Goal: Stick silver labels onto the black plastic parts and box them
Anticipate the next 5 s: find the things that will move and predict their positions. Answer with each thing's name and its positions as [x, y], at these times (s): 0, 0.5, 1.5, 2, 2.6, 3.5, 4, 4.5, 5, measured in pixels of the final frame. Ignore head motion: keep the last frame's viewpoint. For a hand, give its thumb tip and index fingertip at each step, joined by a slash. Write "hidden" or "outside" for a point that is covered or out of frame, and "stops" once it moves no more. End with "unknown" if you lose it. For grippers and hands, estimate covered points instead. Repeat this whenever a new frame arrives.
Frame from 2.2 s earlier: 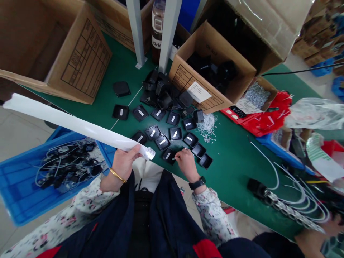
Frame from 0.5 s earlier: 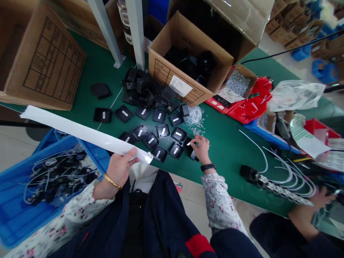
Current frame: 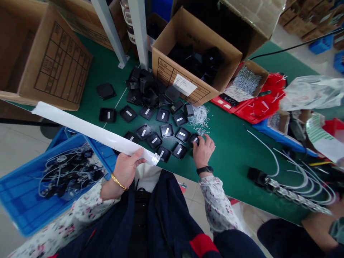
long strip of silver labels: [96, 133] [100, 133] [75, 135] outside outside outside outside outside outside
black plastic cover: [106, 91] [106, 91] [106, 91] [106, 91] [94, 92] [53, 87] [89, 97] [88, 92] [85, 90]
left hand: [145, 150]/[141, 148] [147, 150]/[143, 149] [129, 145]/[126, 143] [69, 163]/[63, 162] [35, 165]/[23, 164] [41, 147]/[34, 147] [31, 166]/[19, 165] [40, 167]/[30, 165] [43, 162]/[35, 160]
right hand: [195, 142]/[196, 138] [160, 156]/[158, 158] [206, 153]/[207, 148] [111, 100]/[107, 98] [98, 97]/[90, 82] [51, 136]/[45, 140] [100, 95]/[100, 98] [96, 90]/[92, 85] [103, 106]/[95, 93]

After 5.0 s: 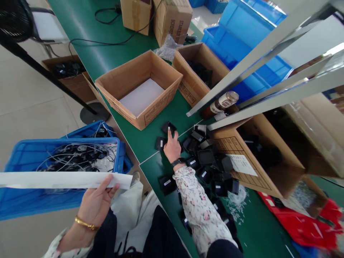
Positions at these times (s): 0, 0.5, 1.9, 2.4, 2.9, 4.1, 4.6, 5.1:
long strip of silver labels: [62, 180] [113, 175] [124, 193] [137, 194] [137, 200] [134, 195] [144, 194] [141, 197]
black plastic cover: [169, 129] [253, 128] hidden hidden hidden hidden hidden hidden
black plastic cover: [161, 144] [224, 152] hidden hidden hidden hidden hidden hidden
bunch of black plastic covers: [183, 182] [183, 182] [189, 179] [237, 183] [255, 142] [252, 139] stops
bunch of black plastic covers: [219, 209] [219, 209] [219, 209] [219, 209] [219, 209] [206, 195] [285, 182] [275, 153]
left hand: [112, 177]/[110, 174] [125, 174]/[125, 166] [143, 189]/[141, 182] [146, 190]/[147, 183] [147, 194]/[146, 186] [147, 192]/[147, 186] [149, 190]/[149, 179] [144, 192]/[145, 181]
right hand: [169, 144]/[171, 132] [240, 147]/[241, 142] [200, 188]/[193, 184] [254, 193]/[253, 184] [279, 151]/[286, 146] [219, 210]/[211, 196] [306, 202]/[305, 194] [289, 181]/[285, 178]

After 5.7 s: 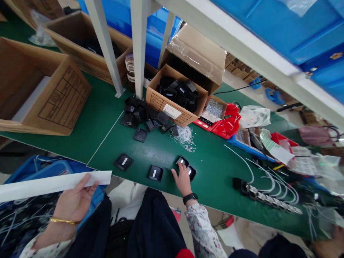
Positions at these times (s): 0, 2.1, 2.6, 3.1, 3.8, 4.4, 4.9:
long strip of silver labels: [51, 185] hidden [211, 177] [223, 179] stops
black plastic cover: hidden hidden hidden hidden hidden [175, 151] [183, 151]
black plastic cover: hidden hidden hidden hidden hidden [165, 160] [172, 165]

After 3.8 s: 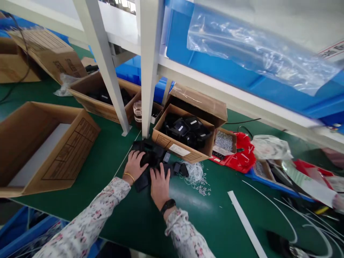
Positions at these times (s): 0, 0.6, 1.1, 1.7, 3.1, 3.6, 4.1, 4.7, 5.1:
black plastic cover: hidden [187, 200] [196, 199] [203, 207] stops
black plastic cover: hidden [176, 212] [185, 221] [188, 223] stops
black plastic cover: hidden hidden [149, 187] [140, 191] [141, 199] stops
black plastic cover: hidden [130, 170] [130, 170] [130, 170] hidden [124, 167] [122, 188] [124, 196] [124, 196]
black plastic cover: hidden [139, 152] [139, 152] [139, 152] [146, 160] [139, 161] [139, 161] [139, 161] [136, 163]
black plastic cover: hidden [148, 143] [148, 143] [148, 143] [148, 143] [148, 143] [148, 143] [148, 144] [131, 154]
black plastic cover: hidden [161, 181] [161, 181] [161, 181] [165, 202] [168, 207] stops
black plastic cover: hidden [167, 171] [167, 171] [167, 171] [167, 171] [167, 171] [160, 179] [160, 188] [160, 188]
left hand: [147, 162]/[145, 153] [151, 198]/[155, 183] [153, 193]/[148, 185] [132, 190]/[133, 189] [146, 162]/[143, 157] [129, 169]/[127, 160] [117, 181]/[118, 186] [145, 146]/[149, 142] [135, 162]/[133, 155]
right hand: [154, 181]/[152, 168] [184, 228]/[177, 219] [193, 214]/[201, 206] [219, 214]/[218, 210] [167, 199]/[168, 190] [176, 194]/[175, 186] [164, 181]/[162, 175] [168, 163]/[166, 160] [158, 157]/[160, 152]

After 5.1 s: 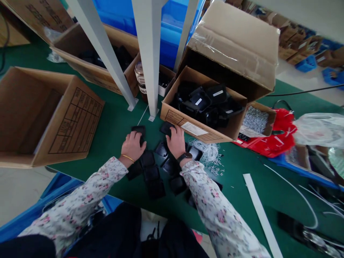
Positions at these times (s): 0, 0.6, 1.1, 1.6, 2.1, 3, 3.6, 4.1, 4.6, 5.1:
long strip of silver labels: [262, 216] [262, 216] [262, 216] [262, 216] [262, 216] [275, 200] outside [141, 257] outside outside
black plastic cover: [144, 142] [140, 144] [150, 146] stops
black plastic cover: [138, 132] [131, 132] [127, 136] [132, 133] stops
left hand: [143, 141]/[140, 134] [141, 147]/[139, 138] [134, 153]/[135, 140] [146, 163]/[146, 150] [191, 175]/[192, 175] [213, 198]/[209, 188] [198, 233]/[187, 227] outside/[135, 257] outside outside
right hand: [168, 137]/[170, 131] [160, 132]/[165, 128] [179, 145]/[175, 144] [258, 234]/[254, 229] [259, 235]/[255, 228] [278, 223]/[279, 212] outside/[197, 254] outside outside outside

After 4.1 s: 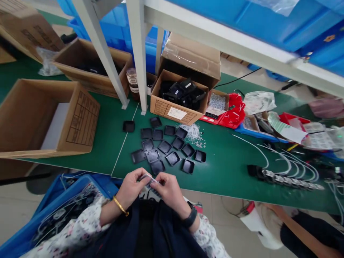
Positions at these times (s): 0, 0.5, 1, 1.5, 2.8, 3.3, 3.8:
long strip of silver labels: [153, 183] [146, 185] [148, 187] [147, 186] [134, 185] [134, 185] [127, 182]
left hand: [152, 177]/[149, 181] [149, 182]/[141, 191] [154, 192]/[150, 188] [152, 191]/[150, 186] [152, 188]/[147, 196] [155, 193]/[155, 197] [148, 191]/[148, 189]
right hand: [150, 183]/[157, 188] [149, 186]/[157, 195] [152, 193]/[159, 201] [156, 194]/[160, 201] [153, 196]/[157, 201] [153, 198]/[158, 204] [156, 199]/[161, 202]

